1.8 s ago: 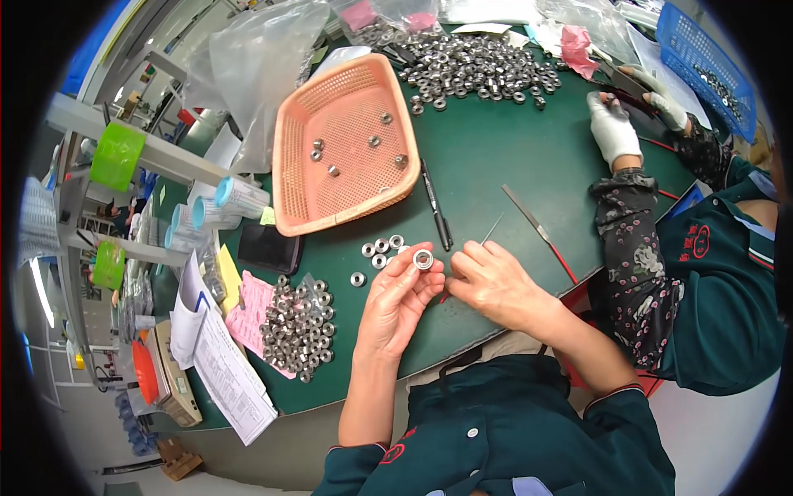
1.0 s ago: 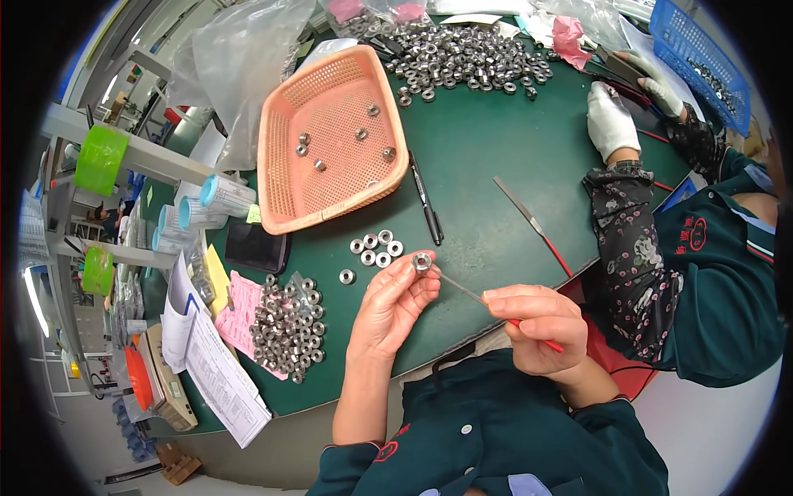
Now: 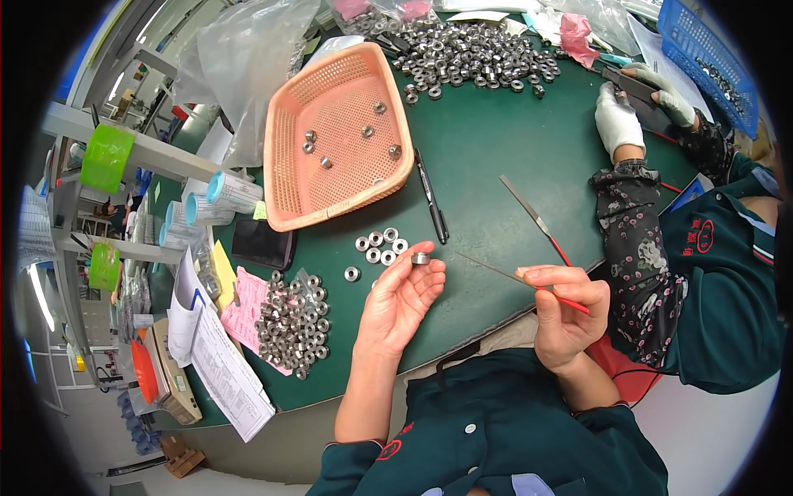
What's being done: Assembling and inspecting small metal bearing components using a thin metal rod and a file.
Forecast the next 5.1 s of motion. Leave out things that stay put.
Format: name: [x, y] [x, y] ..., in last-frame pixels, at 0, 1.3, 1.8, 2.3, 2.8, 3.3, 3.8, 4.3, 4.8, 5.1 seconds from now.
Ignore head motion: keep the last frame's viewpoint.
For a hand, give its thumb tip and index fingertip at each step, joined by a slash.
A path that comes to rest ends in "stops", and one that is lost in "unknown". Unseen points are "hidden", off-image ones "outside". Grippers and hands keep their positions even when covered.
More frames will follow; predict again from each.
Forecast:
thin round needle file with red handle: [525, 283] [505, 291] [499, 286] [498, 281] [512, 269] [493, 271] [514, 265] [482, 271] [488, 282] [513, 248]
small steel bearing ring: [420, 258] [426, 262] [434, 269] [427, 263] [427, 254] [430, 259] [427, 261] [427, 256] [425, 258] [417, 256]
left hand: [399, 259]/[423, 246] [406, 253]/[432, 251] [416, 256]/[441, 260] [408, 250]/[433, 254] [409, 246]/[429, 246] [412, 249]/[431, 252] [407, 247]/[431, 258] [418, 259]/[424, 249] [426, 269]/[418, 246] [400, 255]/[416, 245]
right hand: [529, 294]/[556, 290] [512, 303]/[538, 295] [498, 294]/[525, 286] [501, 290]/[529, 282] [514, 282]/[541, 277] [500, 277]/[516, 270] [527, 270]/[551, 261] [491, 274]/[503, 271] [498, 287]/[487, 296] [528, 258]/[514, 264]

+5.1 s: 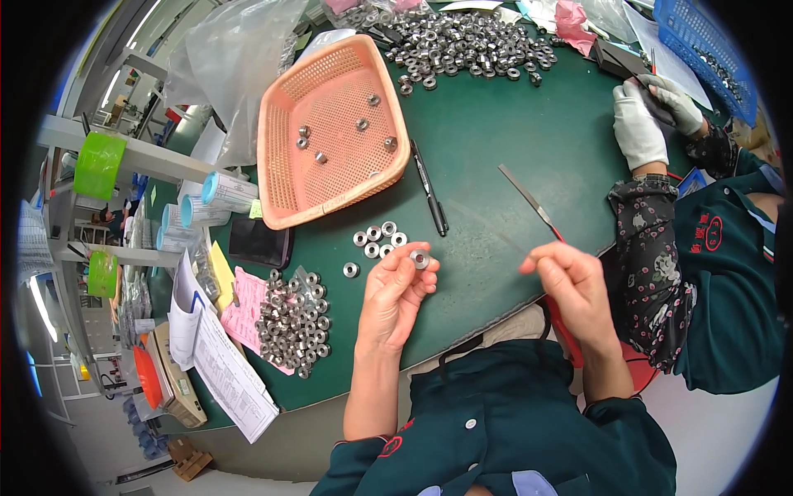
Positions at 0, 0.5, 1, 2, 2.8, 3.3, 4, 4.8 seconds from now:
thin round needle file with red handle: [520, 252] [503, 281] [538, 254] [511, 259] [510, 253] [507, 253] stops
small steel bearing ring: [420, 259] [421, 258] [422, 258] [435, 258] [422, 243] [415, 254] [361, 170] [353, 129]
left hand: [401, 259]/[418, 247] [401, 253]/[424, 251] [436, 266]/[421, 253] [424, 253]/[439, 242] [394, 236]/[433, 232] [405, 256]/[420, 239] [364, 171]/[366, 149] [331, 121]/[359, 124]
right hand: [536, 263]/[521, 269] [514, 286]/[507, 289] [548, 264]/[545, 259] [515, 270]/[514, 263] [514, 262]/[512, 256] [512, 264]/[511, 258] stops

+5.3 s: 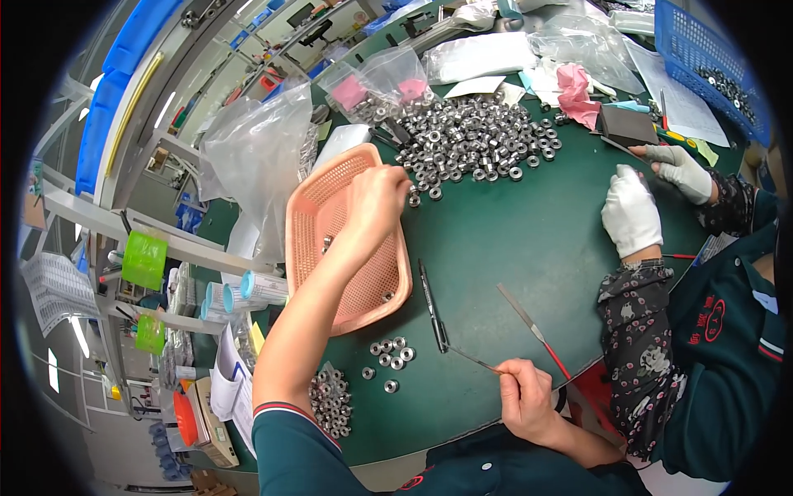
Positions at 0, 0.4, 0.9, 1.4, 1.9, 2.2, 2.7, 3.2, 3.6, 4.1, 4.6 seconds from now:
thin round needle file with red handle: [493, 368] [491, 368] [489, 372] [499, 366] [496, 364] [493, 366] [493, 379] [506, 374] [500, 374] [523, 359] [493, 371]
small steel bearing ring: [414, 201] [414, 225] [414, 262] [413, 307] [434, 335] [432, 333] [433, 335] [428, 333] [432, 335] [424, 332] [416, 329]
left hand: [405, 185]/[399, 184] [431, 181]/[425, 177] [436, 191]/[426, 180] [389, 308]/[403, 292] [415, 341]/[427, 323] [417, 343]/[425, 322] [430, 347]/[423, 328] [423, 345]/[416, 326] [418, 342]/[426, 328] [453, 344]/[459, 333] [406, 339]/[405, 325]
right hand: [500, 373]/[500, 371] [497, 374]/[497, 371] [494, 377]/[495, 373] [503, 372]/[502, 367] [503, 371]/[502, 367] [500, 373]/[499, 369] [505, 384]/[502, 380] [514, 382]/[511, 378] [513, 382]/[510, 378] [532, 367]/[528, 360] [504, 380]/[503, 376]

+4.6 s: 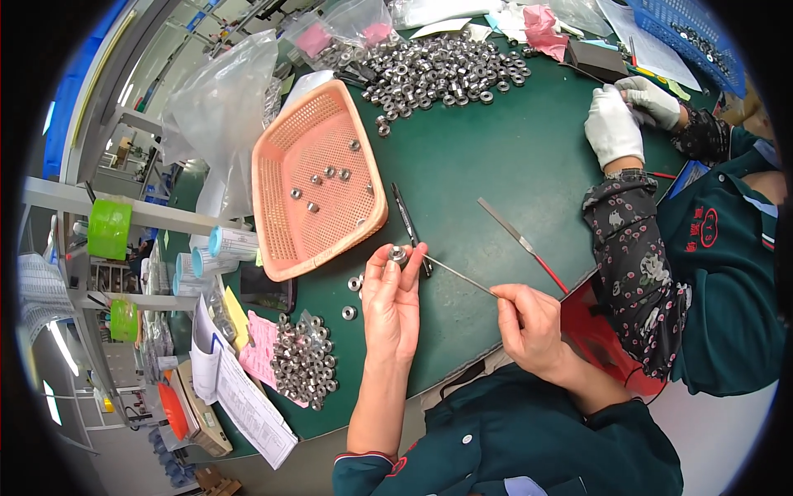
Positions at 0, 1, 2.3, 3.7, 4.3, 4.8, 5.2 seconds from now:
thin round needle file with red handle: [487, 290] [496, 282] [448, 274] stops
flat file with red handle: [525, 244] [525, 244] [525, 242] [452, 277] [461, 295] [459, 290] [477, 263]
small steel bearing ring: [398, 254] [409, 262] [416, 272] [447, 279] [436, 279] [442, 277] [446, 282]
left hand: [389, 263]/[386, 249] [394, 270]/[400, 250] [391, 264]/[417, 265] [430, 275]/[438, 275] [428, 274]/[434, 276] [428, 273]/[435, 273] [438, 280]/[445, 278]
right hand: [499, 300]/[498, 295] [506, 296]/[503, 283] [527, 272]/[532, 256] [479, 310]/[460, 271] [482, 320]/[462, 284] [488, 319]/[465, 284] [486, 281]/[479, 255]

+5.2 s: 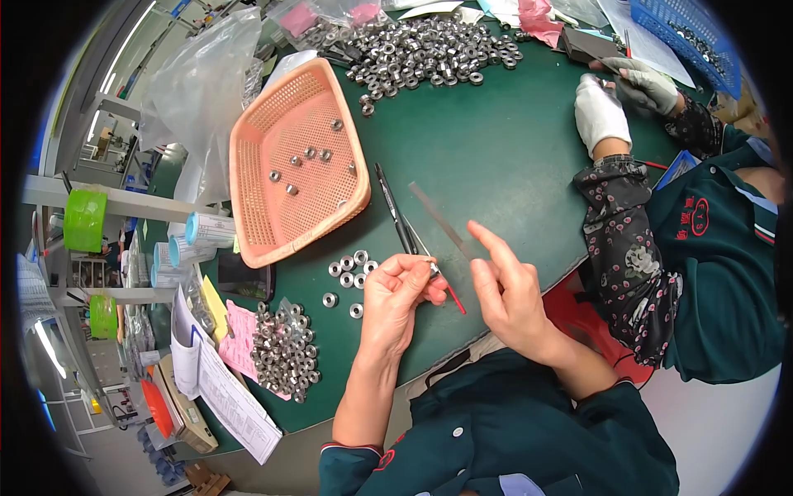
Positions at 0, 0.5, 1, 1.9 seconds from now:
flat file with red handle: [466, 248] [452, 249] stops
small steel bearing ring: [432, 268] [450, 273] stops
left hand: [424, 265]/[431, 263] [441, 273]/[443, 264] stops
right hand: [475, 267]/[468, 239] [455, 278]/[452, 283] stops

